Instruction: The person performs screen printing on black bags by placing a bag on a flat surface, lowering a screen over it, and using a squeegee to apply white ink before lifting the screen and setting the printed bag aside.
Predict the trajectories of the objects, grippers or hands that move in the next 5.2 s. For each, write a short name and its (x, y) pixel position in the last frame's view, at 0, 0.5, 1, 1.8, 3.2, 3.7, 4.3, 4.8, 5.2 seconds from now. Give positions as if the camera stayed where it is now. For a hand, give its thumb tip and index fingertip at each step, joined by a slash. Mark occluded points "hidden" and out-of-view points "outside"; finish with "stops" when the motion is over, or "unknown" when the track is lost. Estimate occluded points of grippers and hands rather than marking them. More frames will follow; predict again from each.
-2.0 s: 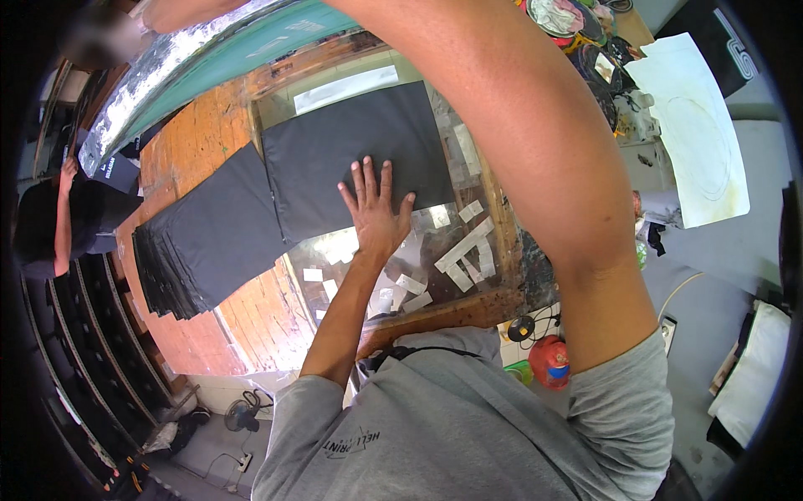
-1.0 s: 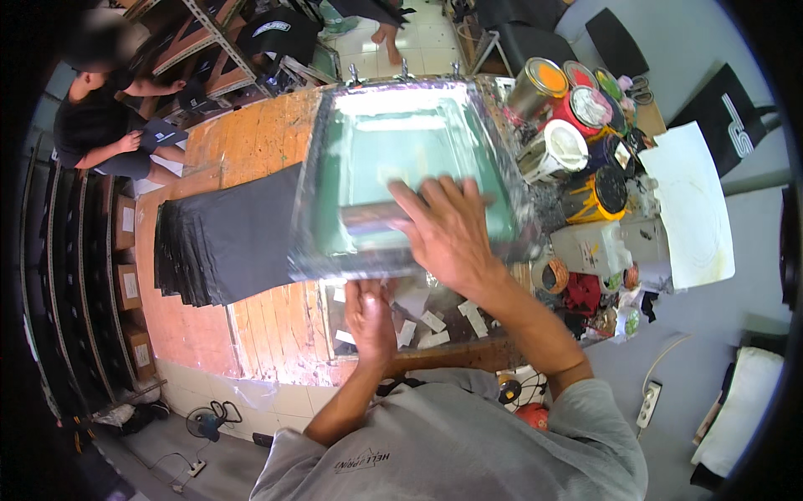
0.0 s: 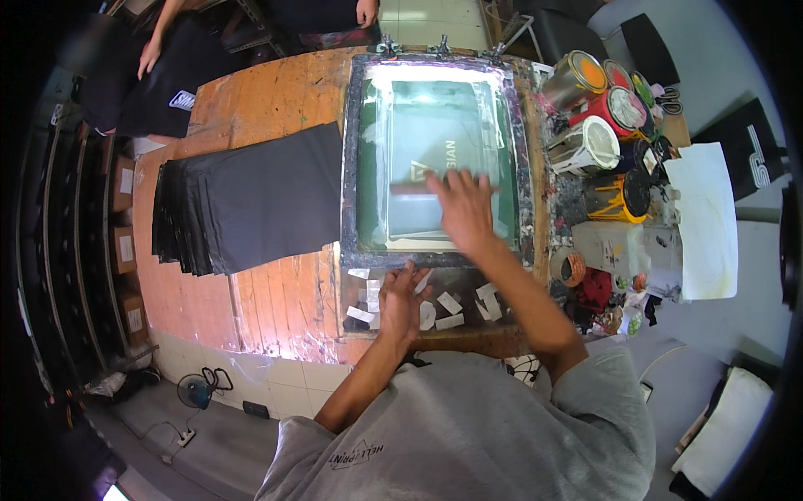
green mesh printing screen frame: (433, 160) (432, 158) (435, 163) (436, 159) (461, 30) (440, 37) (428, 49) (457, 43) (460, 46)
wooden squeegee: (439, 188) (439, 231) (434, 111) (442, 168) hidden outside outside outside outside
black bag: hidden hidden hidden hidden (282, 184) (150, 83) stops
black bag: (263, 200) (263, 200) (263, 200) (263, 200) hidden (301, 194) (388, 177) (428, 176) (428, 182)
left hand: (408, 263)/(407, 268) (399, 254)/(406, 255) (404, 259)/(405, 262) (405, 262)/(399, 265) (209, 193)/(194, 194) (351, 215)/(341, 216) (451, 208)/(440, 175) (468, 220)/(460, 186) (464, 233)/(454, 200)
right hand: (450, 196)/(428, 173) (438, 233)/(415, 208) (441, 113)/(417, 89) (451, 176)/(419, 147) outside outside outside outside outside

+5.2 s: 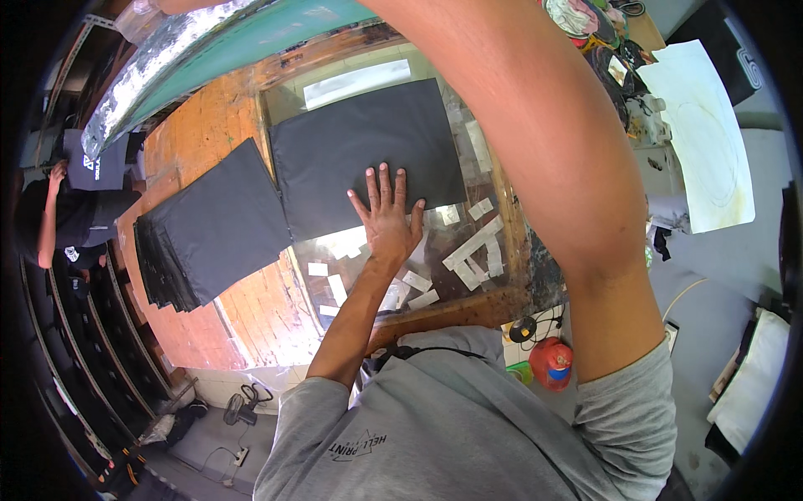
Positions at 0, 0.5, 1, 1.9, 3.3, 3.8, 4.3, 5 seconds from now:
green mesh printing screen frame: (232, 44) (265, 66) (360, 134) (363, 135) hidden (260, 23) (232, 51) (223, 66)
wooden squeegee: (144, 6) (200, 35) (377, 198) (349, 62) hidden outside outside (182, 7)
black bag: (366, 159) (362, 163) hidden hidden (372, 159) (178, 227) (165, 224) (165, 224)
left hand: (419, 202)/(399, 170) (401, 200)/(375, 167) (347, 244)/(360, 247) (351, 252)/(363, 251) (296, 174)/(282, 178) (174, 245)/(164, 253) (294, 221)/(283, 222) (279, 217)/(276, 217)
right hand: outside (196, 25)/(230, 4) (384, 202)/(350, 177) (362, 66)/(328, 49) unknown

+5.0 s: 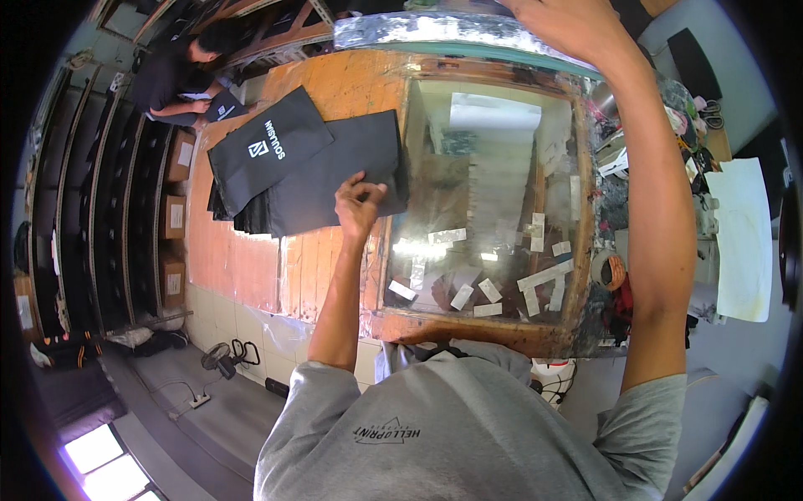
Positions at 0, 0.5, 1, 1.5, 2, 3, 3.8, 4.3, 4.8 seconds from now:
green mesh printing screen frame: (477, 40) (486, 39) (507, 36) (509, 40) (489, 34) (486, 153) (490, 147) (499, 112) (478, 34)
wooden squeegee: outside outside outside outside outside (489, 210) (492, 158) (500, 118) hidden
black bag: (341, 173) (467, 165) (487, 173) (486, 174) (485, 172) hidden hidden (472, 201) (484, 175)
left hand: (387, 189)/(381, 189) (512, 209)/(515, 180) (512, 221)/(505, 188) (511, 224)/(505, 195) (512, 226)/(506, 195) (448, 234)/(446, 244) (449, 241)/(450, 248) (429, 187)/(439, 177) (409, 163)/(401, 165)
right hand: outside outside outside/(517, 0) outside/(516, 1) outside (490, 212)/(474, 185) (500, 170)/(482, 131) (484, 133)/(500, 85) outside

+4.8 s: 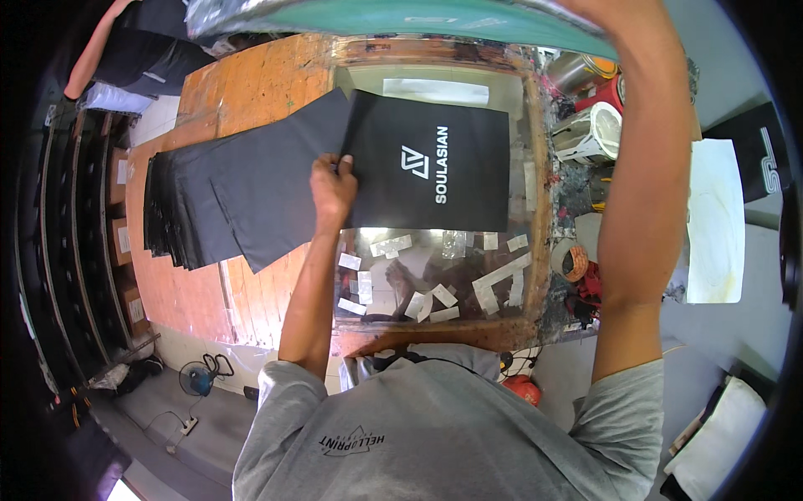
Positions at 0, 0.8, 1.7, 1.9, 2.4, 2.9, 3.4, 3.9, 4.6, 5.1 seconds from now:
green mesh printing screen frame: (408, 18) (431, 10) (429, 10) (435, 8) (429, 16) (454, 23) (429, 139) stops
wooden squeegee: hidden hidden outside outside outside outside (447, 121) (428, 142) (431, 214) (429, 78)
black bag: (427, 163) (199, 142) stops
black bag: (276, 182) (294, 181) (428, 158) (436, 160) (434, 165) (436, 166) hidden hidden hidden hidden
left hand: (341, 159)/(333, 161) (375, 172)/(373, 170) (486, 200)/(482, 167) (465, 207)/(457, 172) (462, 216)/(454, 183) (460, 215)/(453, 186) (390, 248)/(400, 247) (402, 253)/(404, 253) (394, 242)/(401, 238) (394, 250)/(395, 244)
right hand: outside outside outside outside outside outside (460, 135)/(435, 98) (442, 153)/(410, 121) (434, 219)/(412, 190) (433, 82)/(408, 55)

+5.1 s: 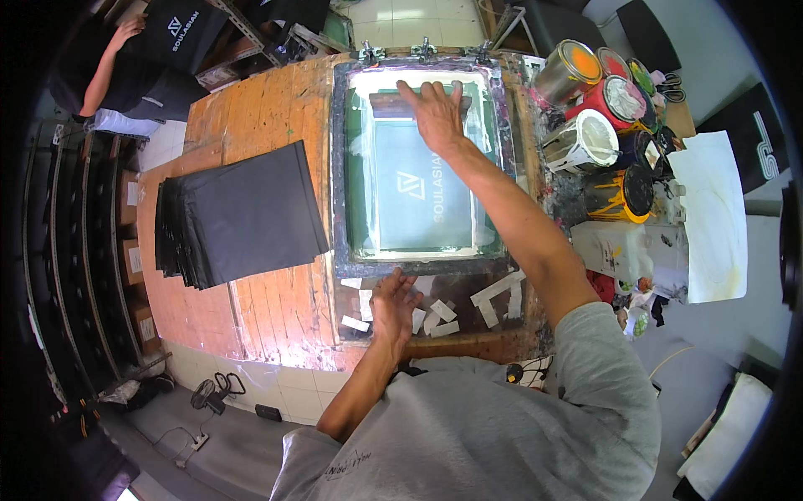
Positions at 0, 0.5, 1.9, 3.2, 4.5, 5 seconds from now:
green mesh printing screen frame: (423, 168) (425, 168) hidden (387, 68) (404, 50) (394, 49)
wooden squeegee: (419, 104) (425, 97) hidden outside outside outside
black bag: hidden hidden (337, 192) (163, 92) stops
black bag: (253, 215) (253, 215) (253, 215) (302, 220) (418, 187) (419, 185)
left hand: (393, 273)/(396, 267) (395, 272)/(394, 273) (276, 183)/(269, 190) (357, 239)/(348, 227) (457, 237)/(445, 202) unknown
right hand: (423, 108)/(398, 84) (437, 98)/(408, 75) unknown

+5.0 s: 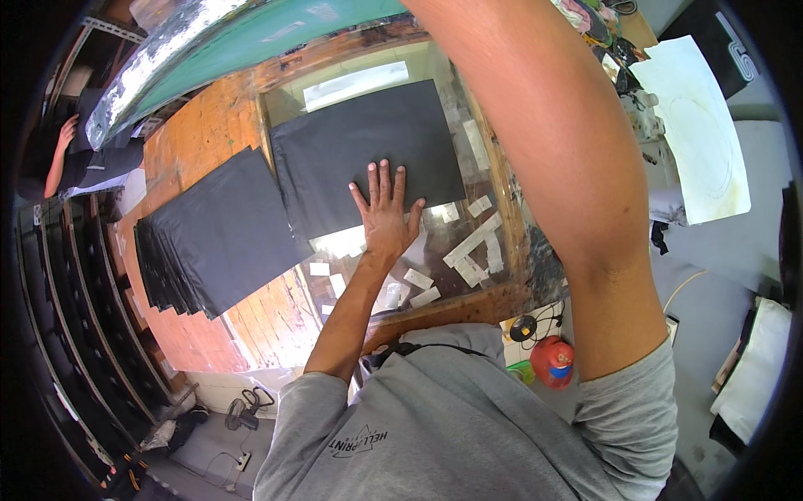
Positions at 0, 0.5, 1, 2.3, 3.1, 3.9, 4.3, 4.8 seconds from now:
green mesh printing screen frame: (245, 40) (257, 41) (256, 40) (364, 138) (361, 138) (319, 107) (229, 47) (267, 21)
wooden squeegee: (153, 10) (186, 15) (184, 14) (365, 143) (343, 75) (271, 103) (253, 25) outside
black bag: (368, 158) (368, 156) (368, 156) hidden hidden (352, 197) (373, 158) (182, 233)
right hand: outside outside outside (372, 139)/(336, 123) (359, 75)/(321, 63) (258, 122)/(271, 66) outside outside

